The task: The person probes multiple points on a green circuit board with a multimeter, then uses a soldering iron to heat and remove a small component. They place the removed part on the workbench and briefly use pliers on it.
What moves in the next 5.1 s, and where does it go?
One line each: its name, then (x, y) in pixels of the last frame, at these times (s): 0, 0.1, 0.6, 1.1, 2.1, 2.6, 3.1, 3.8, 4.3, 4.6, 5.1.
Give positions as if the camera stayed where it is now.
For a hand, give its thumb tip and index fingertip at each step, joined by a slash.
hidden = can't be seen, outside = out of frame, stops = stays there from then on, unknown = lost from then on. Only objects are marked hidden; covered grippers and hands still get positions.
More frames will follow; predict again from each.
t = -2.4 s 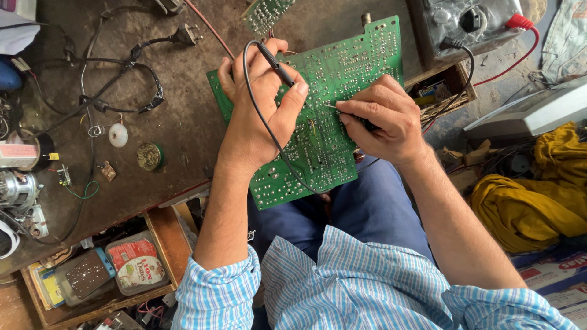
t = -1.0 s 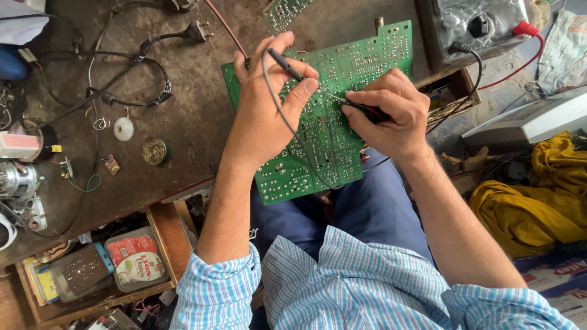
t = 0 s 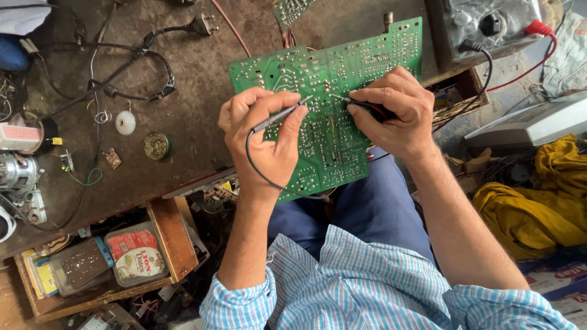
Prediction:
gray multimeter probe: (278, 116) (279, 112) (284, 111) (282, 108) (285, 108) (283, 105) (287, 105) (287, 110) (286, 105) stops
left hand: (304, 110)/(294, 101) (306, 105)/(296, 96) (313, 105)/(305, 100) (311, 102)/(305, 100) (314, 101)/(307, 100) (314, 101)/(304, 100) (316, 102)/(308, 101) (317, 106)/(309, 105) (320, 103)/(307, 99) (324, 103)/(313, 97) (325, 100)/(313, 100)

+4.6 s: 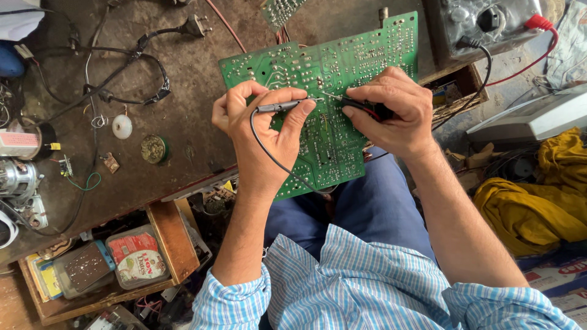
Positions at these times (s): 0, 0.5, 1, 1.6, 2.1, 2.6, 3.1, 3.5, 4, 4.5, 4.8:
gray multimeter probe: (282, 106) (279, 106) (275, 107) (248, 106) (254, 105) (252, 107) (250, 108) (249, 110) (251, 110) stops
black multimeter probe with red lead: (360, 105) (356, 113) (356, 114) (363, 107) (362, 108) (343, 130) (325, 131) (322, 129) (322, 128) (333, 123) (342, 120)
left hand: (313, 104)/(302, 98) (314, 101)/(303, 101) (308, 101)/(298, 101) (279, 95)/(269, 95) (285, 94)/(276, 95) (279, 98)/(271, 98) (277, 100)/(268, 100) (278, 99)/(268, 100) (278, 100)/(270, 100) (282, 101)/(271, 101) (285, 99)/(275, 100)
right hand: (347, 108)/(352, 91) (339, 114)/(343, 105) (340, 114)/(344, 106) (351, 107)/(349, 99) (348, 107)/(349, 99) (336, 129)/(341, 120) (315, 127)/(318, 119) (311, 126)/(314, 118) (310, 126)/(312, 115) (320, 120)/(324, 110) (335, 119)/(337, 107)

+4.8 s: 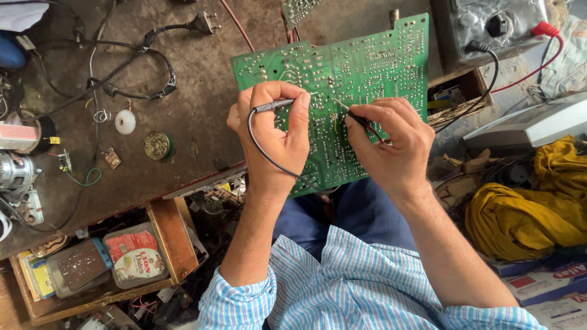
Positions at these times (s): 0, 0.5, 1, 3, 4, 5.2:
black multimeter probe with red lead: (360, 119) (362, 112) (376, 109) hidden hidden hidden
left hand: (306, 96)/(297, 96) (314, 91)/(304, 92) (302, 101)/(291, 100) (267, 311)/(257, 296) (236, 243)/(221, 221) (303, 228)/(301, 212)
right hand: (352, 118)/(357, 106) (354, 111)/(358, 100) (369, 106)/(374, 97) outside (378, 212)/(383, 190) (343, 146)/(343, 130)

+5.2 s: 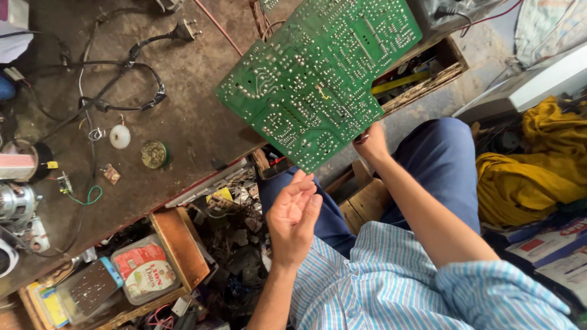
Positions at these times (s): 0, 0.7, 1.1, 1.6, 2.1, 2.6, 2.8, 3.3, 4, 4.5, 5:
yellow soldering iron: hidden hidden (493, 175) (454, 115) (408, 130) (401, 128) (401, 129) (400, 130) (520, 132) (466, 156) (426, 152)
short yellow wire piece: (323, 92) (323, 92) (323, 92) (336, 78) (334, 77) (335, 76) (335, 76) (335, 77) (349, 92) (338, 94) (338, 90)
left hand: (316, 198)/(312, 183) (311, 183)/(309, 175) (338, 113)/(323, 111) (335, 99)/(325, 101) (323, 98)/(320, 100) (321, 100)/(320, 101) (322, 99)/(321, 101) (322, 101)/(321, 103) (349, 120)/(339, 119) (342, 113)/(336, 115) (329, 115)/(326, 118)
right hand: (342, 120)/(339, 104) (328, 126)/(330, 144) (491, 177)/(465, 171) (472, 139)/(488, 120) (428, 149)/(435, 129) (422, 147)/(427, 130) (421, 148)/(424, 132) (421, 148)/(427, 131) (522, 155)/(544, 143) (480, 176)/(494, 165) (445, 173)/(447, 158)

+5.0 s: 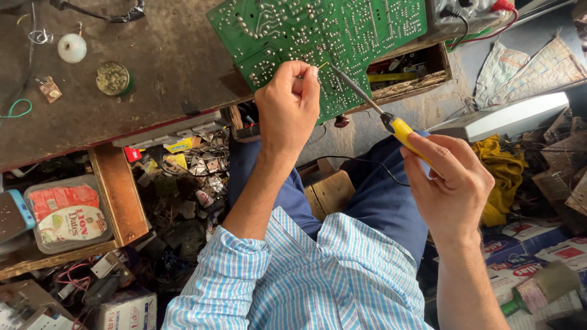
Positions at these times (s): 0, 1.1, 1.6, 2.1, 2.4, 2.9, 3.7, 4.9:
green circuit board: (317, 41) (317, 41) (317, 41) (317, 41) (307, 28) (325, 45) (311, 47) (322, 17)
yellow soldering iron: (396, 126) (386, 122) (468, 138) (421, 73) outside (413, 63) (427, 66) (380, 103)
short yellow wire piece: (322, 66) (320, 63) (245, 82) (155, 29) stops
left hand: (314, 69)/(310, 73) (317, 65)/(313, 70) (229, 81)/(231, 86) (241, 123)/(235, 119) (245, 125)/(238, 106) (233, 112)/(231, 94) (235, 123)/(238, 106) (170, 204)/(161, 200)
right hand: (407, 150)/(414, 133) (400, 146)/(397, 137) (461, 158)/(484, 146) (407, 91)/(408, 99) outside/(396, 4) (402, 80)/(399, 78) (411, 83)/(401, 80) (373, 119)/(375, 116)

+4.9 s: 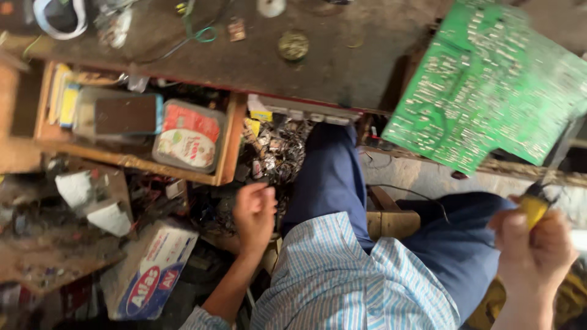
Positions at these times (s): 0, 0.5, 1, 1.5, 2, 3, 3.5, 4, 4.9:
yellow soldering iron: (534, 204) (463, 151) (492, 147) (517, 143) hidden hidden outside outside (513, 225)
wooden drawer: (139, 124) (141, 114) (135, 102) (126, 87) (142, 98) hidden hidden hidden hidden
white solder spool: (271, 6) (271, 6) (271, 6) (271, 6) (271, 6) (271, 6) outside outside (331, 197)
phone in blue case: (128, 115) (128, 115) (124, 76) (115, 76) (115, 76) hidden hidden hidden hidden
left hand: (271, 185)/(263, 177) (210, 151)/(170, 138) (135, 60)/(34, 69) (222, 151)/(182, 128) (243, 142)/(203, 108) unknown
right hand: (520, 215)/(516, 210) (450, 168)/(450, 160) (497, 147)/(492, 141) (515, 137)/(509, 124) (566, 194)/(567, 175) (578, 266)/(569, 249) (567, 249)/(560, 229) (585, 252)/(571, 236) (496, 211)/(510, 207)

